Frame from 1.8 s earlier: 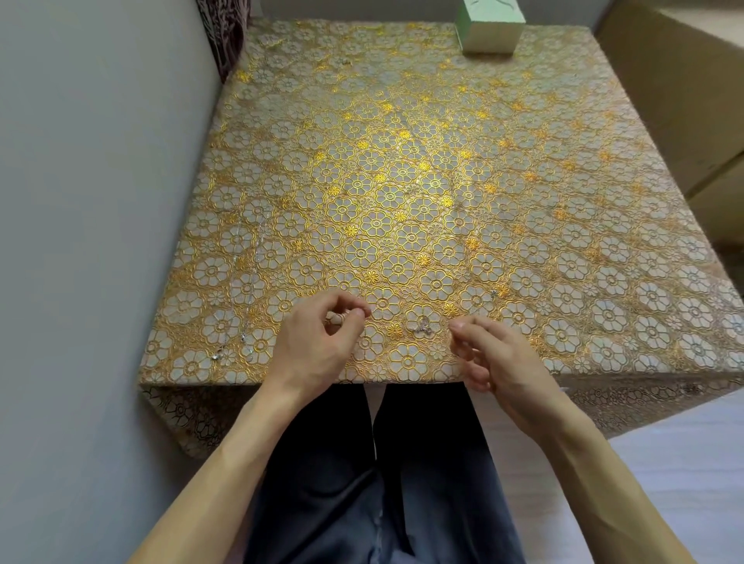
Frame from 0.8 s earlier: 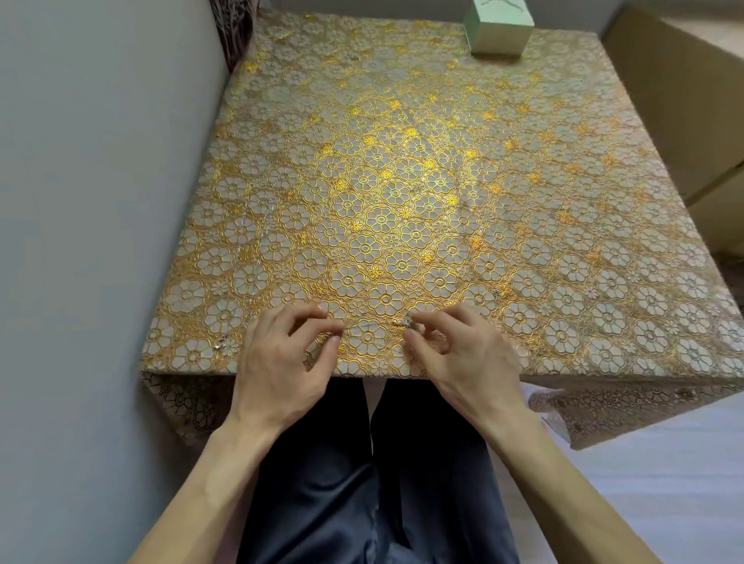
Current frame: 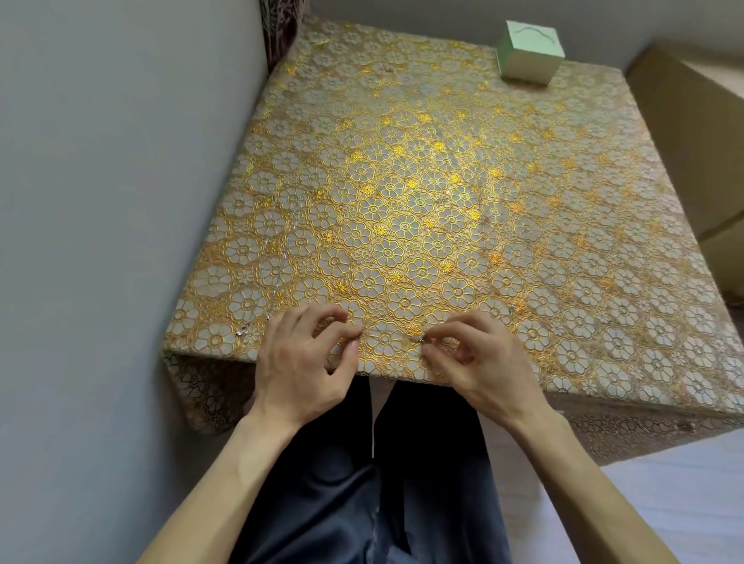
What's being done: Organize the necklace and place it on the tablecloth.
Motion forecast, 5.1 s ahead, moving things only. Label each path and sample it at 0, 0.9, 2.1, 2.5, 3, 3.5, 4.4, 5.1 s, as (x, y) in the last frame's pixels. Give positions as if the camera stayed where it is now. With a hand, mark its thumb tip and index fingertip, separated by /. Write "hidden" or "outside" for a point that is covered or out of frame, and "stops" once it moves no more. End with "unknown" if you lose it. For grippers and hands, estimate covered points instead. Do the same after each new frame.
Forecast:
thin silver necklace: (421, 341) (412, 332) (425, 338) (431, 366) (448, 384) (433, 400) hidden (677, 548)
thin silver necklace: hidden hidden hidden hidden (271, 333) (282, 347) hidden (509, 441)
left hand: (352, 343)/(354, 332) (353, 342)/(356, 331) (271, 320)/(255, 304) (273, 319)/(265, 313) (276, 354)/(272, 337) (287, 337)/(267, 335) (288, 329)/(283, 346) (475, 392)/(445, 438)
right hand: (423, 347)/(426, 336) (423, 323)/(429, 320) (424, 347)/(424, 348) (426, 366)/(426, 366) (438, 370)/(435, 367) (423, 377)/(426, 372) (448, 377)/(449, 384) (601, 491)/(610, 496)

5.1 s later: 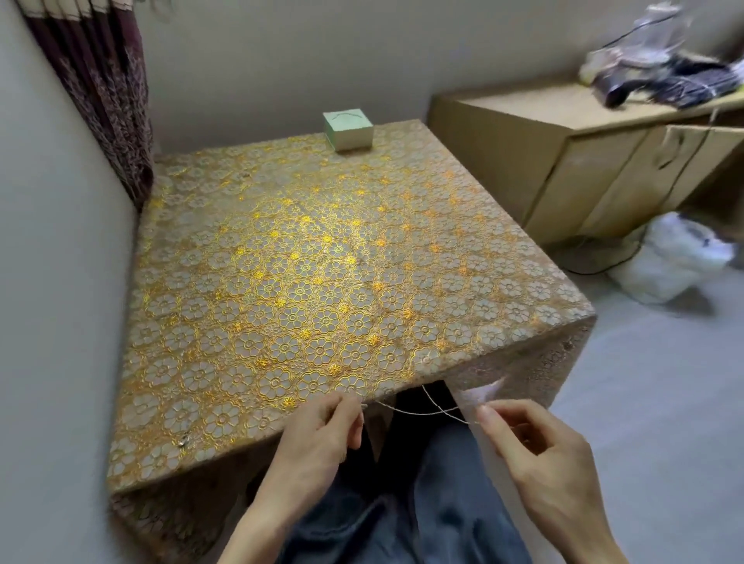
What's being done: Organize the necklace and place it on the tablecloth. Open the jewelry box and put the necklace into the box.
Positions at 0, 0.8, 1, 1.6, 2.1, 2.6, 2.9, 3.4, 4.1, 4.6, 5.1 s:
thin silver necklace: (448, 410) (539, 356) (579, 318) outside outside outside outside (620, 31) (476, 35) (390, 47) (328, 82)
thin silver necklace: (401, 410) (495, 355) (525, 314) (724, 212) outside (709, 117) (674, 89) (580, 83) hidden hidden hidden
left hand: (363, 388)/(362, 433) (472, 340)/(474, 356) (494, 297)/(499, 313) (625, 181)/(639, 195) (740, 180)/outside (716, 120)/(736, 128) (659, 87)/(675, 95) (583, 86)/(599, 87) (456, 85)/(465, 89) (428, 105)/(433, 106) (380, 123)/(382, 122)
right hand: (479, 414)/(480, 414) (547, 366)/(547, 368) (594, 330)/(596, 334) outside outside outside outside (627, 42)/(637, 42) (482, 39)/(488, 40) (391, 55)/(396, 52) (327, 84)/(332, 87)

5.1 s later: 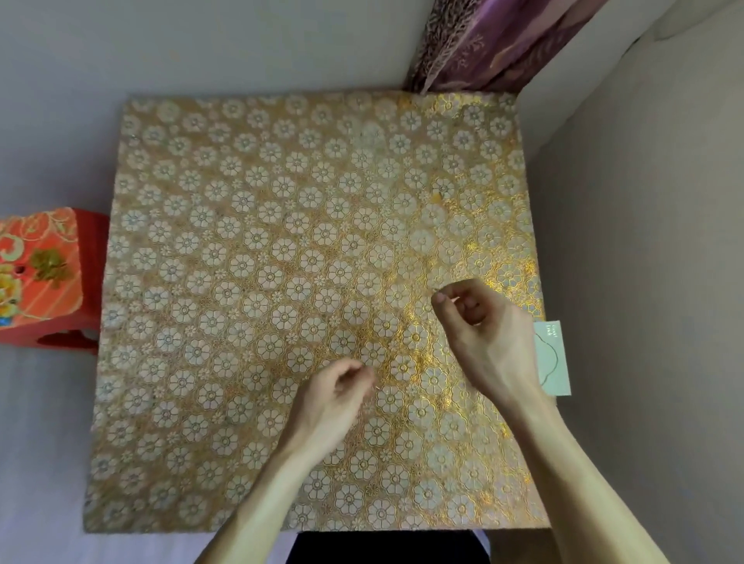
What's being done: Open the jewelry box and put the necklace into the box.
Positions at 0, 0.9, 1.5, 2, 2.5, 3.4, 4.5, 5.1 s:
mint green jewelry box: (549, 358) (549, 358) (549, 358) (549, 358) (549, 358) (549, 358) (523, 354) (522, 356)
thin silver necklace: (435, 293) (441, 388) (431, 387) stops
thin silver necklace: hidden (388, 417) (380, 431) (375, 437) (394, 394) (392, 365) hidden hidden
left hand: (370, 373)/(373, 378) (387, 411)/(387, 422) (378, 430)/(381, 442) (373, 438)/(367, 448) (387, 370)/(392, 380) (390, 309)/(385, 304) (504, 399)/(477, 320) (498, 395)/(475, 321)
right hand: (438, 294)/(439, 303) (440, 396)/(444, 402) (384, 423)/(374, 439) (376, 435)/(368, 436) (396, 412)/(386, 423) (402, 412)/(401, 429) (492, 360)/(505, 356) (497, 360)/(505, 363)

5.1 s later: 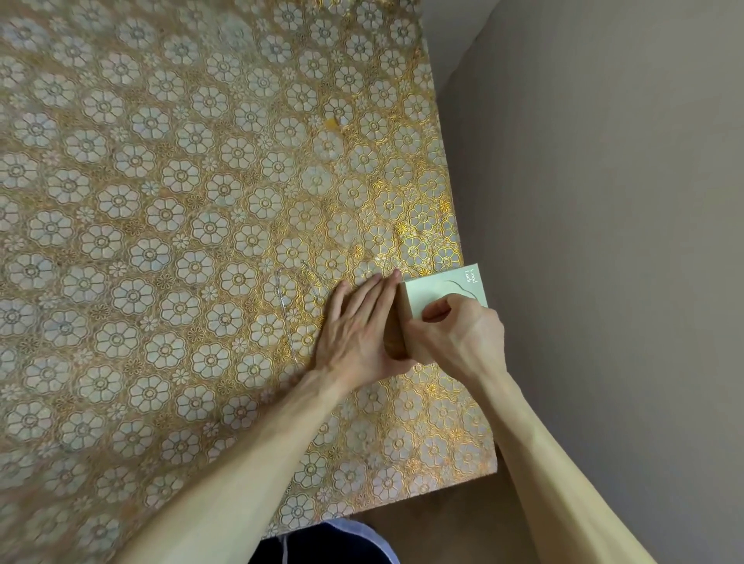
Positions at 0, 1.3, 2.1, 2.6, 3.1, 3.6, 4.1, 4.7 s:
thin silver necklace: (337, 362) (337, 362) (337, 362) (337, 362) (325, 361) (339, 382) (387, 451) hidden
left hand: (418, 356)/(388, 274) (432, 362)/(384, 271) (345, 338)/(325, 276) (225, 347)/(197, 301) (223, 347)/(196, 300) (224, 347)/(198, 301) (241, 355)/(236, 308) outside/(566, 554)
right hand: (414, 317)/(423, 318) (499, 327)/(496, 320) (478, 381)/(474, 366) (340, 379)/(357, 365) (342, 370)/(361, 373) (357, 383)/(362, 391) (409, 399)/(400, 415) outside

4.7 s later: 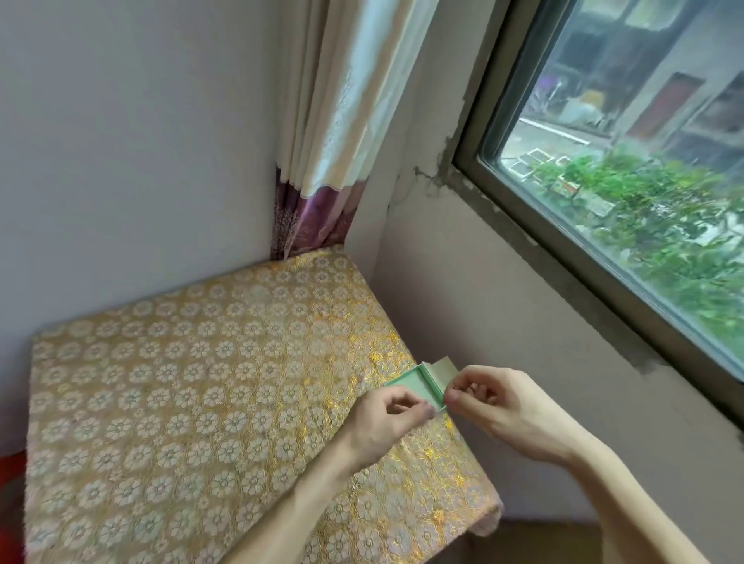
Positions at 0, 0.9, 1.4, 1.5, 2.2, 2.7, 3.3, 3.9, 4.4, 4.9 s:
thin silver necklace: (442, 405) (455, 406) (472, 418) (468, 413) (432, 423) (441, 411) (438, 395) (427, 387) (426, 393) (425, 394)
left hand: (437, 405)/(432, 411) (415, 419)/(418, 441) (404, 406)/(401, 425) (424, 419)/(420, 437) (380, 420)/(382, 421) (409, 380)/(408, 381) (420, 367)/(417, 366) (423, 355)/(420, 352) (420, 371)/(418, 368) (418, 379)/(422, 372)
right hand: (445, 391)/(452, 404) (461, 375)/(464, 395) (468, 379)/(469, 397) (474, 376)/(474, 393) (479, 423)/(473, 430) (477, 438)/(475, 437) (468, 430)/(471, 429) (443, 396)/(441, 400) (441, 405)/(453, 406) (437, 402)/(452, 403)

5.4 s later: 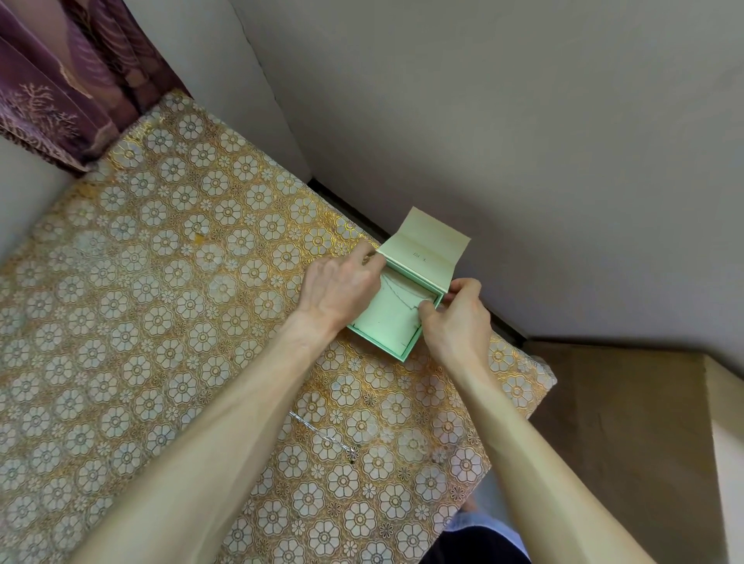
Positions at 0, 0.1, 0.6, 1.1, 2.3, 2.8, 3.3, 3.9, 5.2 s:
thin silver necklace: (323, 434) (323, 434) (323, 434) (323, 434) (300, 426) (304, 426) (325, 440) (330, 459) (362, 466)
left hand: (364, 275)/(362, 270) (370, 276)/(372, 264) (383, 282)/(367, 276) (366, 269)/(367, 267) (277, 485)/(249, 454) (273, 487)/(247, 455) (279, 485)/(248, 455) (335, 458)/(329, 430) (366, 459)/(371, 436)
right hand: (427, 298)/(448, 286) (427, 299)/(447, 286) (427, 299)/(446, 283) (424, 300)/(446, 284) (341, 460)/(349, 451) (344, 455)/(354, 451) (359, 471)/(368, 462) (358, 476)/(357, 479) (371, 464)/(374, 474)

